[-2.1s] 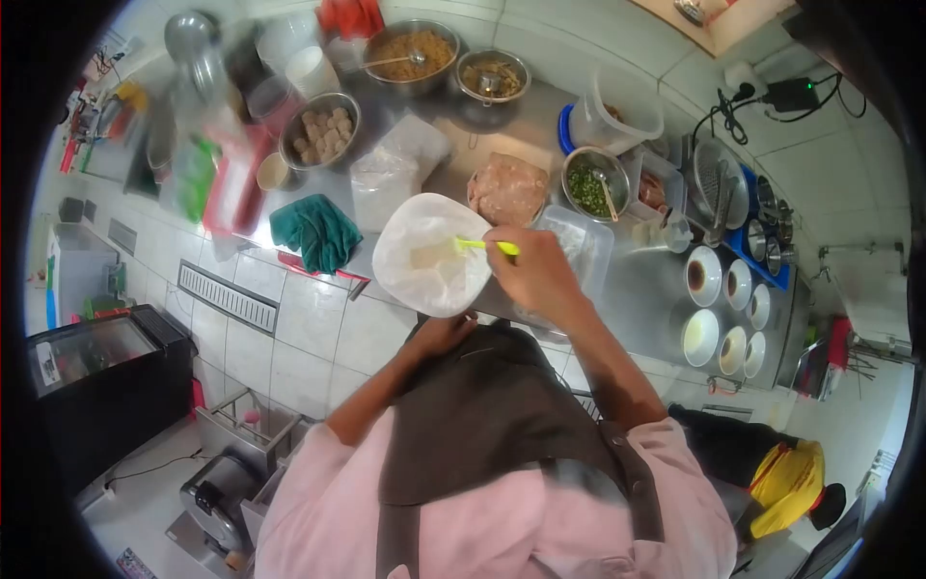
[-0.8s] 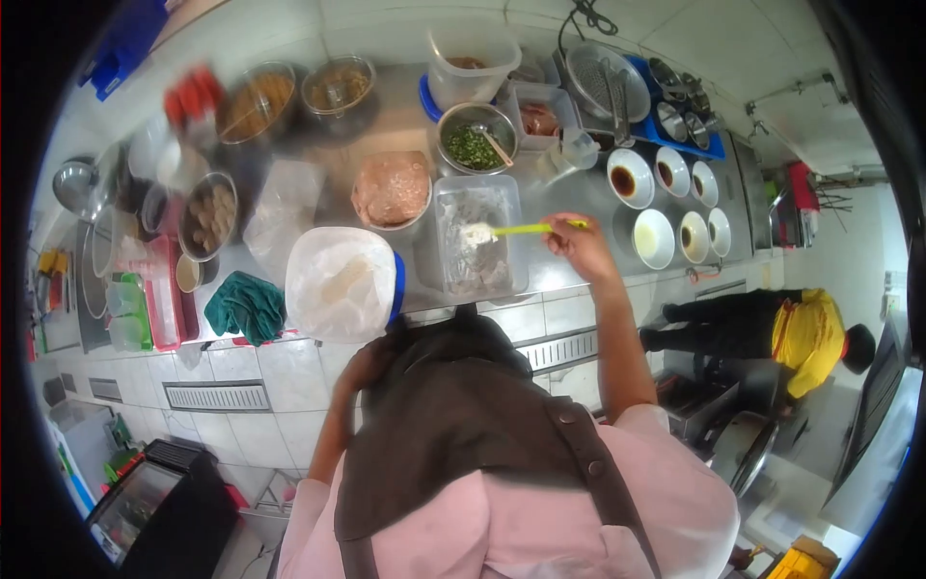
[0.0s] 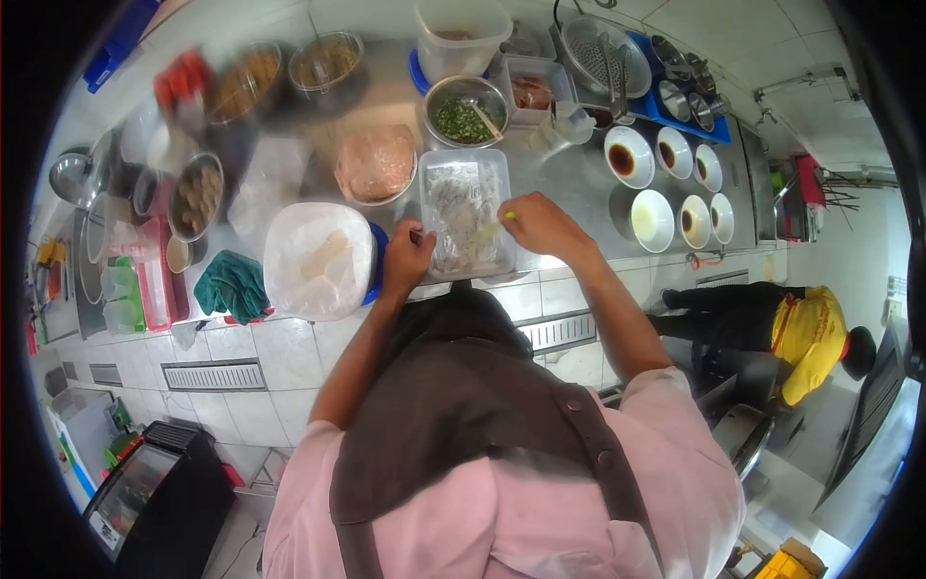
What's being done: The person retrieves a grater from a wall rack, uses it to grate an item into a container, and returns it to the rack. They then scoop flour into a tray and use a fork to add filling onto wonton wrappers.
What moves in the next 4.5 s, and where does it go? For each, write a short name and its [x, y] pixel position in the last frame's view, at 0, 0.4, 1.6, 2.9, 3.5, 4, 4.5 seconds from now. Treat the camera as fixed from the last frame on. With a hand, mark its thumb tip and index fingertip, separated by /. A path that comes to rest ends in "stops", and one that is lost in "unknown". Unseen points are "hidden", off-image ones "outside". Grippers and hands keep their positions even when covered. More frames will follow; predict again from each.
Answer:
yellow-green plastic fork: [496, 223] [492, 246] [492, 254] [511, 189] [491, 206] [352, 245] [361, 247]
clear rectangular plastic tray: [466, 213] [471, 213] [481, 208] [485, 219] stops
left hand: [429, 234]/[419, 230] [440, 237]/[427, 238] [447, 245]/[435, 247] [449, 246]/[446, 244] [306, 318]/[313, 318] [288, 261]/[281, 276] [258, 263]/[272, 277]
right hand: [506, 223]/[503, 224] [502, 245]/[502, 244] [513, 259]/[506, 250] [522, 216]/[518, 204] [533, 202]/[518, 200] [356, 243]/[354, 238] [394, 231]/[383, 233]

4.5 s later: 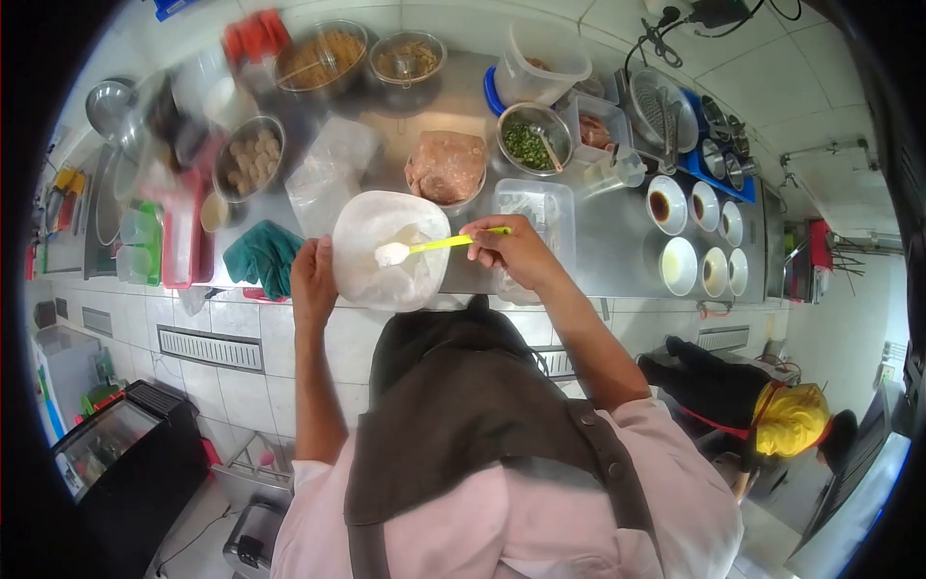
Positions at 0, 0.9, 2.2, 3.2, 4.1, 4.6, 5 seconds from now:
yellow-green plastic fork: [438, 243] [561, 242] [567, 261] [544, 218] [560, 251] [570, 226] [566, 257]
left hand: [326, 237]/[334, 255] [374, 360]/[374, 364] [370, 362]/[372, 353] [371, 352]/[372, 349] [367, 338]/[368, 338] stops
right hand: [475, 235]/[462, 234] [585, 245]/[576, 243] [584, 249]/[578, 245] [563, 228]/[559, 225] [572, 241]/[577, 247] [570, 229]/[571, 232] [574, 247]/[570, 244]

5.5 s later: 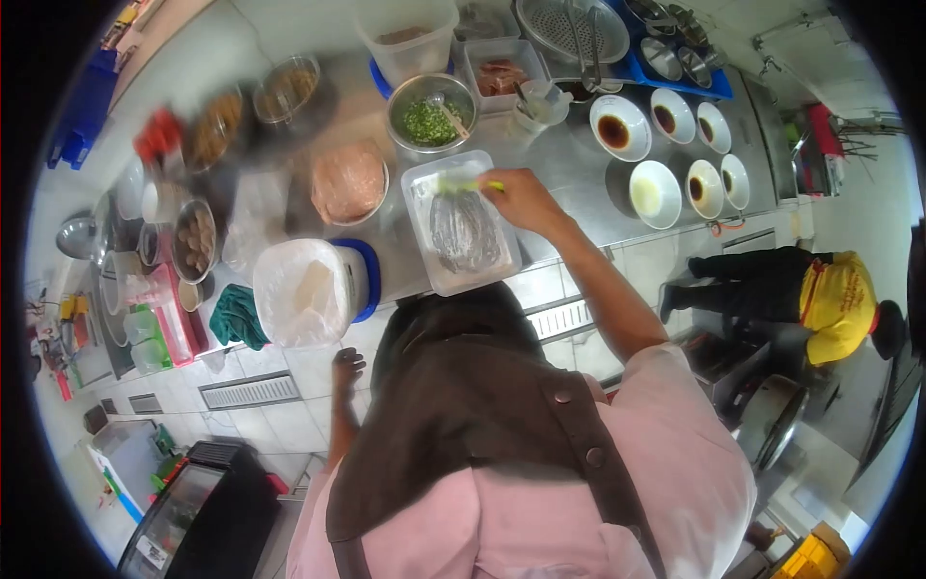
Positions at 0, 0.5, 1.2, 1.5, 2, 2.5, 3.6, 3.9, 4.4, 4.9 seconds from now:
yellow-green plastic fork: [467, 187] [511, 207] [327, 260] [278, 295] [287, 273] stops
labelled plastic wonton wrapper bag: [250, 243] [250, 243] [250, 243] [250, 243] [250, 243] [232, 259] [221, 312] [227, 316] [232, 314] [236, 307]
left hand: [352, 353]/[354, 348] [378, 370]/[379, 369] [346, 352]/[348, 349] [312, 341]/[315, 339] [225, 271]/[212, 264] [215, 258]/[211, 248] [220, 351]/[213, 340] [223, 359]/[219, 355] [227, 352]/[223, 344] [225, 344]/[222, 341]
right hand: [487, 194]/[485, 188] [543, 206]/[534, 201] [330, 271]/[330, 255] [291, 320]/[278, 298] [373, 307]/[376, 298] [352, 297]/[347, 287] [222, 341]/[219, 330] [226, 350]/[224, 337] stops

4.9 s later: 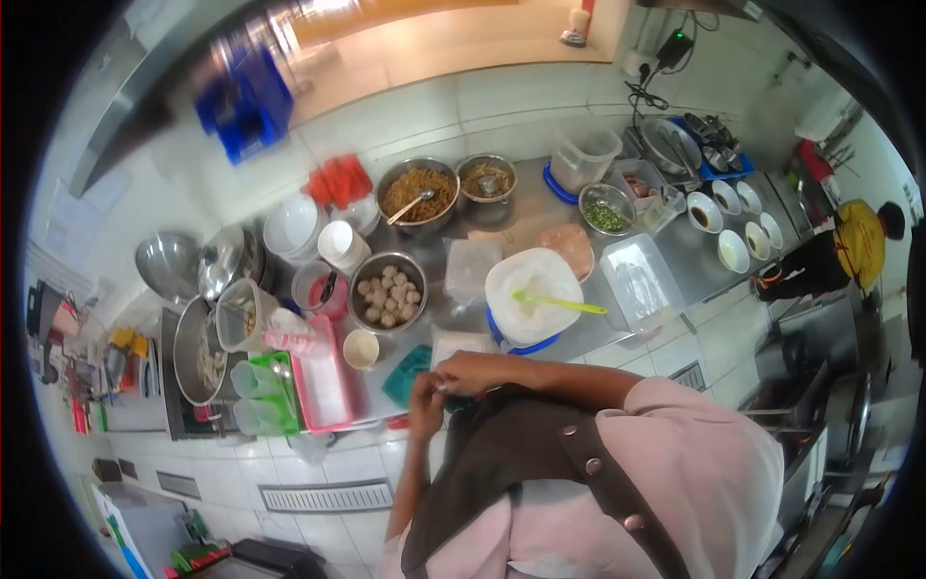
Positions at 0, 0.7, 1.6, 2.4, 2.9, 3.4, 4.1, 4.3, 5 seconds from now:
labelled plastic wonton wrapper bag: [460, 352] [455, 349] [451, 358] outside outside hidden hidden hidden outside
clear plastic bag of wrappers: [472, 269] [472, 269] [472, 269] [472, 269] [472, 269] [472, 269] [473, 268] [474, 267] [418, 265]
left hand: [443, 390]/[441, 385] [434, 384]/[430, 381] [426, 391]/[418, 379] unknown

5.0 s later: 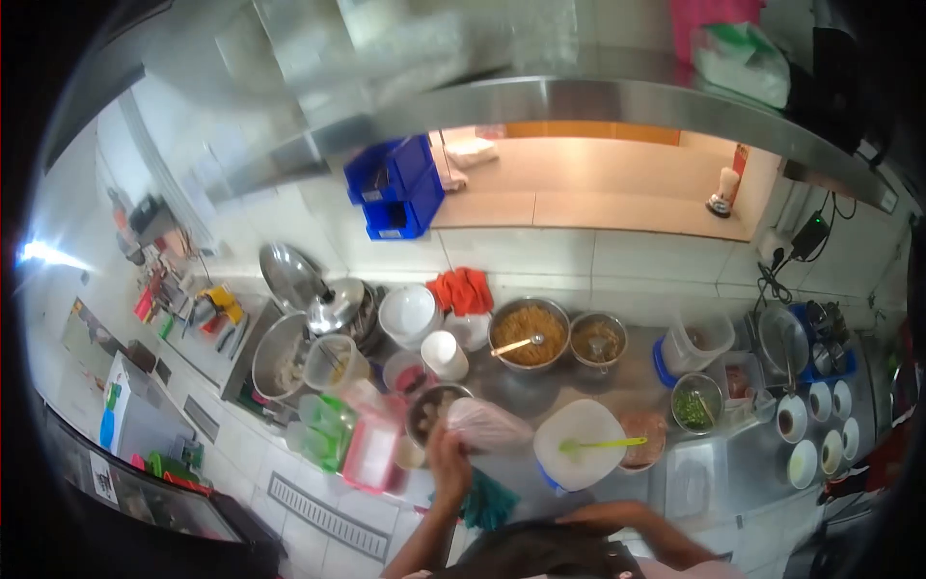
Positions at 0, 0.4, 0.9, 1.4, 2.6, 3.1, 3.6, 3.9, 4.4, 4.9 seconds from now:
labelled plastic wonton wrapper bag: [463, 51] [463, 51] [420, 54] [445, 371] [372, 444] [367, 439] [412, 460] [413, 466] [445, 449] [500, 467]
clear plastic bag of wrappers: [486, 426] [233, 289] [252, 119] [194, 167] hidden hidden hidden hidden hidden hidden
left hand: [446, 433]/[453, 419] [132, 339]/[133, 295] [210, 143]/[223, 146] [264, 430]/[310, 343] [302, 481]/[307, 419] [297, 478]/[311, 416] [321, 500]/[342, 431] [319, 507]/[332, 438] [416, 496]/[401, 423] [490, 515]/[469, 448]
right hand: [566, 530]/[553, 514] [386, 48]/outside [410, 26]/[404, 10] [459, 390]/[453, 361] [455, 516]/[458, 483] [440, 490]/[435, 473] [468, 481]/[464, 472] [469, 479]/[460, 473] [488, 469]/[486, 455] [495, 451]/[489, 434]

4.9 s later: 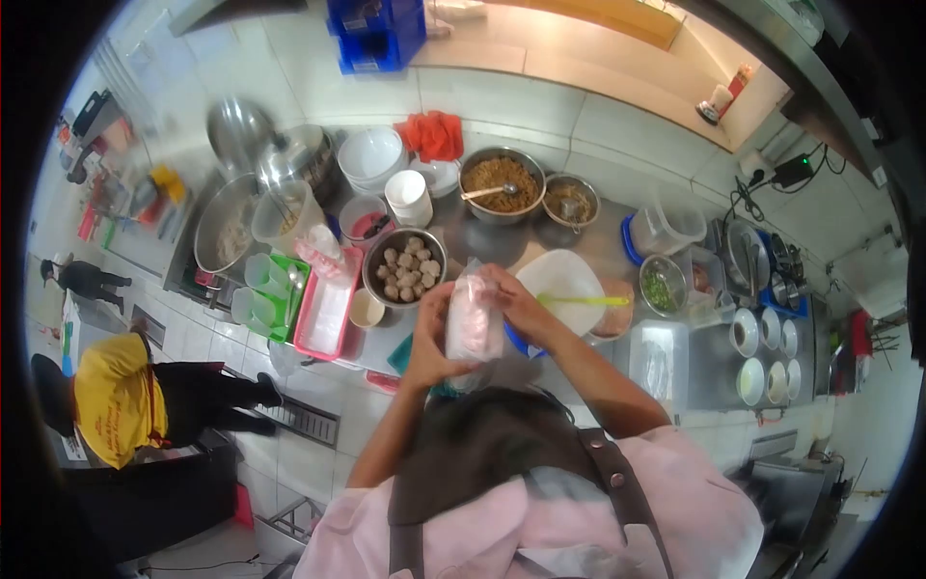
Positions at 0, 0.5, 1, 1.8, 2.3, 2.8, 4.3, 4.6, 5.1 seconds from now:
labelled plastic wonton wrapper bag: [473, 318] [463, 317] [470, 316] [379, 368] [419, 343] [412, 350] [411, 341] [371, 337] [280, 410]
stack of wonton wrappers: hidden hidden hidden [471, 353] [470, 359] [465, 335] [456, 340] [456, 340] hidden
stack of wonton wrappers: hidden hidden hidden [470, 276] [470, 276] [470, 276] outside hidden hidden
left hand: [480, 364]/[453, 283] [449, 322]/[431, 305] [436, 302]/[444, 290] [379, 367]/[378, 358] [438, 383]/[448, 386] [425, 382]/[436, 380] [445, 370]/[454, 370] [428, 394]/[429, 386] [274, 419]/[244, 406]
right hand: [482, 288]/[470, 271] [488, 301]/[481, 303] [495, 294]/[493, 294] [464, 360]/[461, 321] [479, 369]/[471, 337] [476, 343]/[470, 328] unknown

